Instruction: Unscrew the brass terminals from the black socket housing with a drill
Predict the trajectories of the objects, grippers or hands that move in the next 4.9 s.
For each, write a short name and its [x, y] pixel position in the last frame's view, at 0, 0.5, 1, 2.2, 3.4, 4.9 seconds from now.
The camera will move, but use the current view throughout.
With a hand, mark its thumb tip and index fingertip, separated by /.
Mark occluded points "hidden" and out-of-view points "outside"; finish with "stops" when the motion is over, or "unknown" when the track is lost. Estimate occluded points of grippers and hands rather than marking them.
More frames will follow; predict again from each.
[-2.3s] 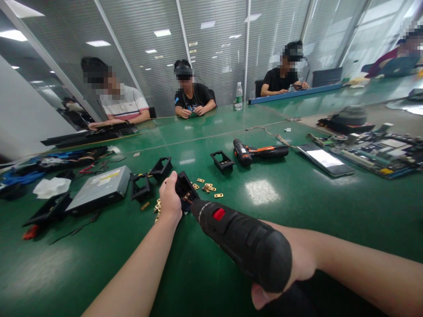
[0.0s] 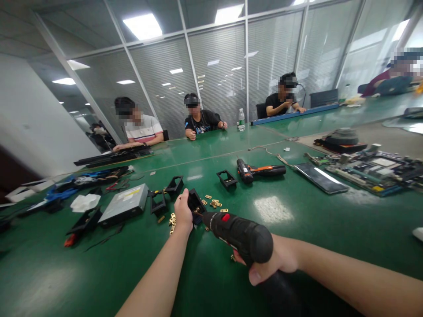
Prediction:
right hand: [255, 305]/[234, 259] [257, 304]/[241, 261] outside/[250, 270] [261, 316]/[238, 277] [254, 308]/[237, 274] outside/[243, 278]

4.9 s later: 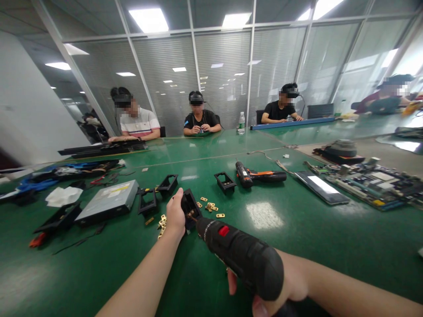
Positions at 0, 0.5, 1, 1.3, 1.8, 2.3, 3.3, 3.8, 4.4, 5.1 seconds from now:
black cordless drill with red switch: [241, 252] [241, 252] [241, 252] [241, 253] [240, 254] [243, 251] [242, 254] [237, 260] [248, 245] [241, 247]
right hand: outside/[241, 299] outside/[240, 299] outside/[238, 298] outside/[237, 297] outside/[247, 302] outside/[232, 294] outside/[233, 297] outside/[213, 261] [236, 292]/[232, 254] [247, 289]/[217, 252]

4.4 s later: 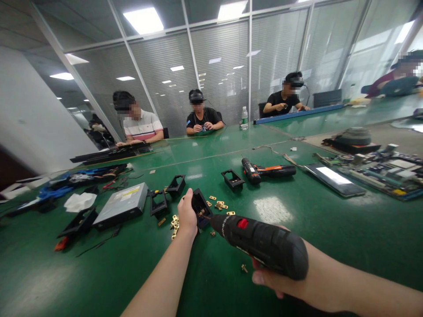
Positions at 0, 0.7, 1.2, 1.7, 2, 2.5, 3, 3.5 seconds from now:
black cordless drill with red switch: [262, 242] [256, 245] [257, 249] [257, 245] [256, 246] [255, 245] [258, 239] [259, 237]
right hand: [255, 289]/[247, 252] [266, 287]/[233, 251] [252, 278]/[224, 242] [264, 284]/[232, 253] [266, 284]/[243, 259] [265, 283]/[235, 249] [258, 284]/[241, 247] [267, 280]/[233, 212]

